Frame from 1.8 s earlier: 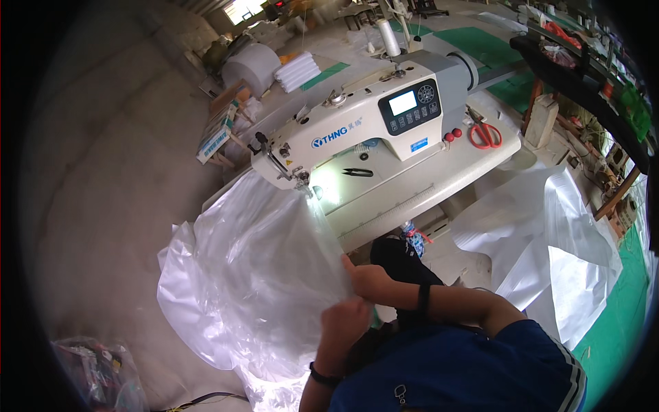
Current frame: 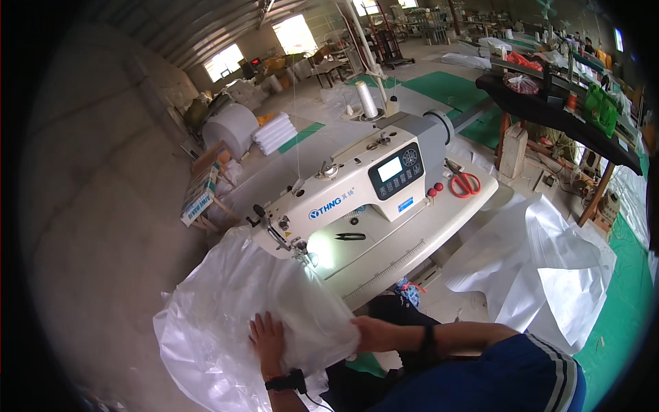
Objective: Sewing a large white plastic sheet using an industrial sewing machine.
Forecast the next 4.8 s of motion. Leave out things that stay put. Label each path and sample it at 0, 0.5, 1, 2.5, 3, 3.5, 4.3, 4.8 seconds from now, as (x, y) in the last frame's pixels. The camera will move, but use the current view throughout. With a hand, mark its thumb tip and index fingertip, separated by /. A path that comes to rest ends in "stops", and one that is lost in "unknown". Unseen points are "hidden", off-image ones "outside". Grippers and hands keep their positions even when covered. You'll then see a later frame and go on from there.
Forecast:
translucent white plastic sheet with liner: (242, 314) (245, 317) (253, 328) (258, 331) (240, 333) (242, 329) (224, 328) (220, 334)
black thread snips: (350, 237) (350, 237) (350, 237) (350, 237) (350, 237) (348, 235) (312, 280) (298, 274)
left hand: (279, 325)/(267, 315) (277, 324)/(264, 312) (286, 327)/(275, 317) (364, 341)/(361, 341) (331, 294)/(326, 289) (330, 292)/(324, 282) (280, 292)/(276, 289) (279, 298)/(276, 295)
right hand: (349, 326)/(333, 333) (340, 382)/(335, 381) (360, 349)/(359, 351) (348, 327)/(340, 308) (345, 329)/(340, 312) (360, 247)/(359, 242) (318, 283)/(327, 278) (316, 282)/(314, 274)

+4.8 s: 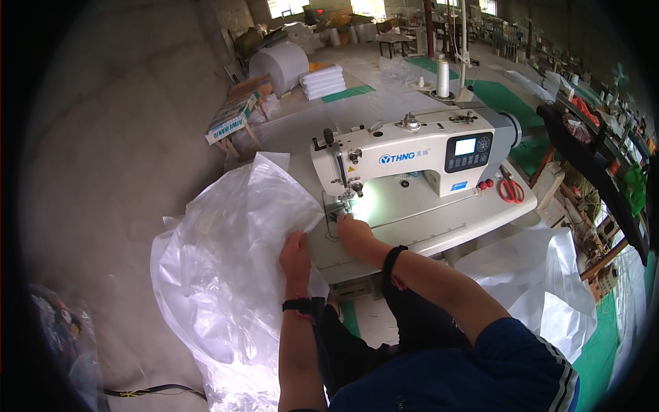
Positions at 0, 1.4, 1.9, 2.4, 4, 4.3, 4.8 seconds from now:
translucent white plastic sheet with liner: (227, 257) (234, 278) (241, 252) (217, 238) (187, 275) (203, 267) (217, 271)
black thread snips: (336, 216) (410, 210) stops
left hand: (304, 236)/(300, 233) (335, 336)/(332, 326) (271, 336)/(260, 339) (235, 322)/(219, 321) (224, 263)/(231, 259) (374, 353)/(381, 342) (181, 349)/(197, 338)
right hand: (345, 231)/(346, 223) (304, 324)/(290, 305) (282, 214)/(282, 200) (242, 206)/(237, 199) (320, 346)/(313, 349) (351, 323)/(344, 311) (344, 352)/(338, 343)

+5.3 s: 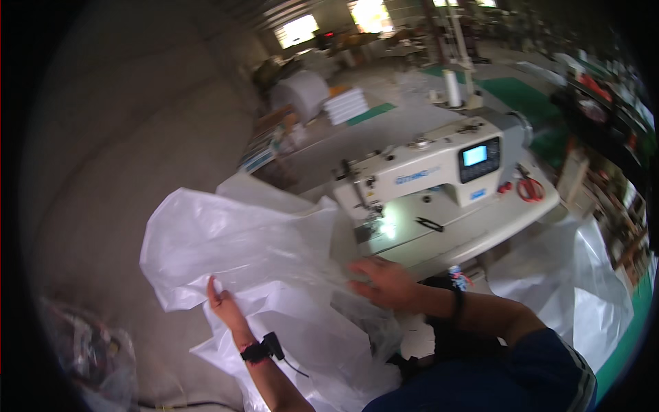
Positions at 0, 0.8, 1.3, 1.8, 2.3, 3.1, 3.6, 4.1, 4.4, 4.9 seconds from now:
translucent white plastic sheet with liner: (273, 278) (228, 281) (210, 337) (272, 317) (294, 321) (298, 327) (297, 333) (318, 331) (312, 352) (305, 333)
left hand: (224, 299)/(210, 284) (220, 304)/(219, 290) (215, 323)/(208, 310) (303, 283)/(293, 269) (269, 240)/(265, 233) (280, 239)/(278, 228) (308, 270)/(309, 264) (317, 320)/(314, 300) (309, 279)/(318, 273) (305, 245)/(303, 232)
right hand: (348, 298)/(354, 275) (331, 387)/(321, 358) (321, 393)/(305, 371) (368, 351)/(361, 345) (371, 357)/(370, 358) (379, 364)/(388, 367) (399, 305)/(397, 308) (390, 272)/(377, 262) (388, 299)/(367, 281) (358, 286)/(360, 293)

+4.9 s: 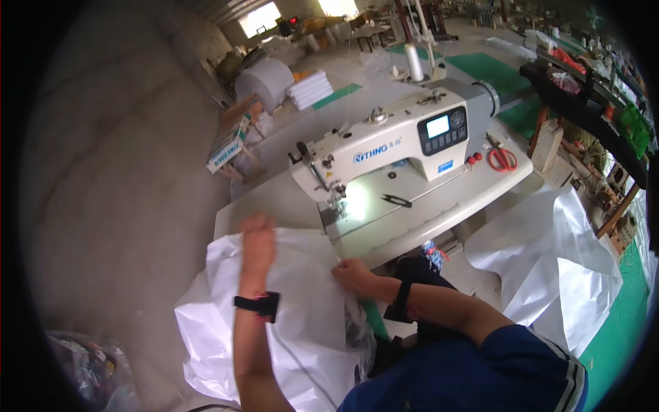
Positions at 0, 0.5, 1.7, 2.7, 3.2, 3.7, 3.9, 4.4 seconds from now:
translucent white plastic sheet with liner: (283, 319) (270, 316) (263, 262) (264, 298) (228, 349) (156, 394) (135, 404) (198, 305)
white woven plastic sheet: (546, 268) (546, 268) (558, 264) (564, 149) (269, 209) (265, 286) (255, 298) (296, 267)
left hand: (274, 231)/(271, 217) (333, 240)/(329, 227) (327, 238)/(321, 225) (320, 238)/(308, 231) (243, 309)/(242, 301) (204, 332)/(210, 318) (178, 298)/(189, 282) (216, 195)/(218, 186)
right hand: (331, 268)/(334, 275) (343, 323)/(343, 328) (599, 281)/(616, 297) unknown

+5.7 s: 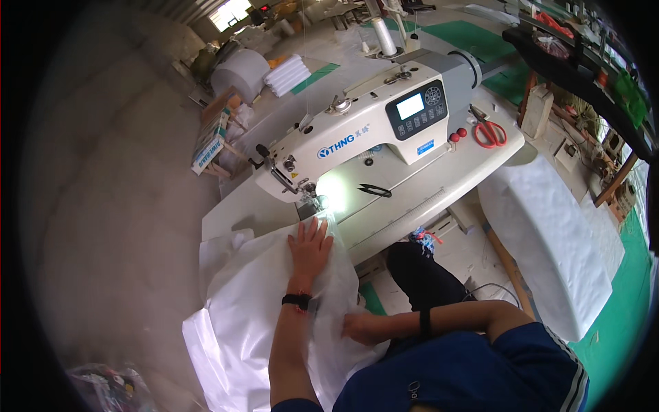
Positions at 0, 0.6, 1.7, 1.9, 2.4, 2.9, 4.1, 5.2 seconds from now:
translucent white plastic sheet with liner: (268, 324) (270, 324) (276, 332) (275, 332) (274, 321) (284, 326) (272, 317) (274, 314)
left hand: (329, 238)/(324, 222) (318, 218)/(317, 212) (309, 216)/(307, 214) (306, 212)/(305, 212) (308, 211)/(305, 207) (312, 210)/(312, 211) (322, 222)/(321, 211) (335, 222)/(326, 211)
right hand: (351, 334)/(339, 336) (330, 260)/(332, 242) (321, 225)/(321, 219) (323, 231)/(315, 205) (329, 274)/(328, 272) (321, 221)/(320, 226) (328, 233)/(329, 228) (333, 184)/(330, 183)

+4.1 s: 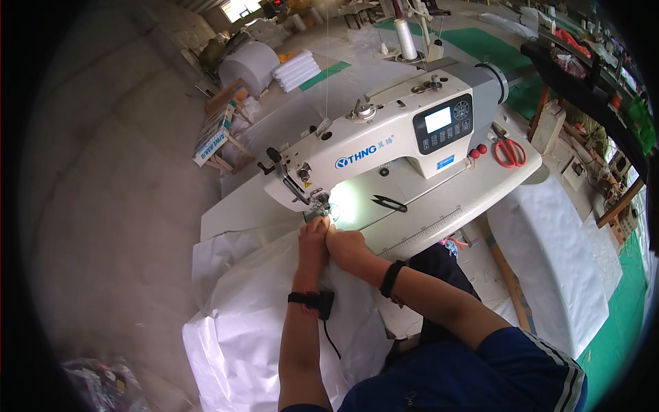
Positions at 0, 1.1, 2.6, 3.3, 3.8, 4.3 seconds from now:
translucent white plastic sheet with liner: (273, 330) (275, 327) (278, 313) (251, 279) (267, 322) (260, 337)
left hand: (328, 233)/(329, 221) (344, 234)/(334, 222) (322, 257)/(319, 253) (260, 255)/(259, 241) (264, 289)/(255, 276) (315, 353)/(300, 342)
right hand: (335, 245)/(336, 240) (343, 195)/(339, 192) (377, 284)/(373, 285) (292, 321)/(286, 316) (352, 368)/(347, 365) (341, 365)/(340, 369)

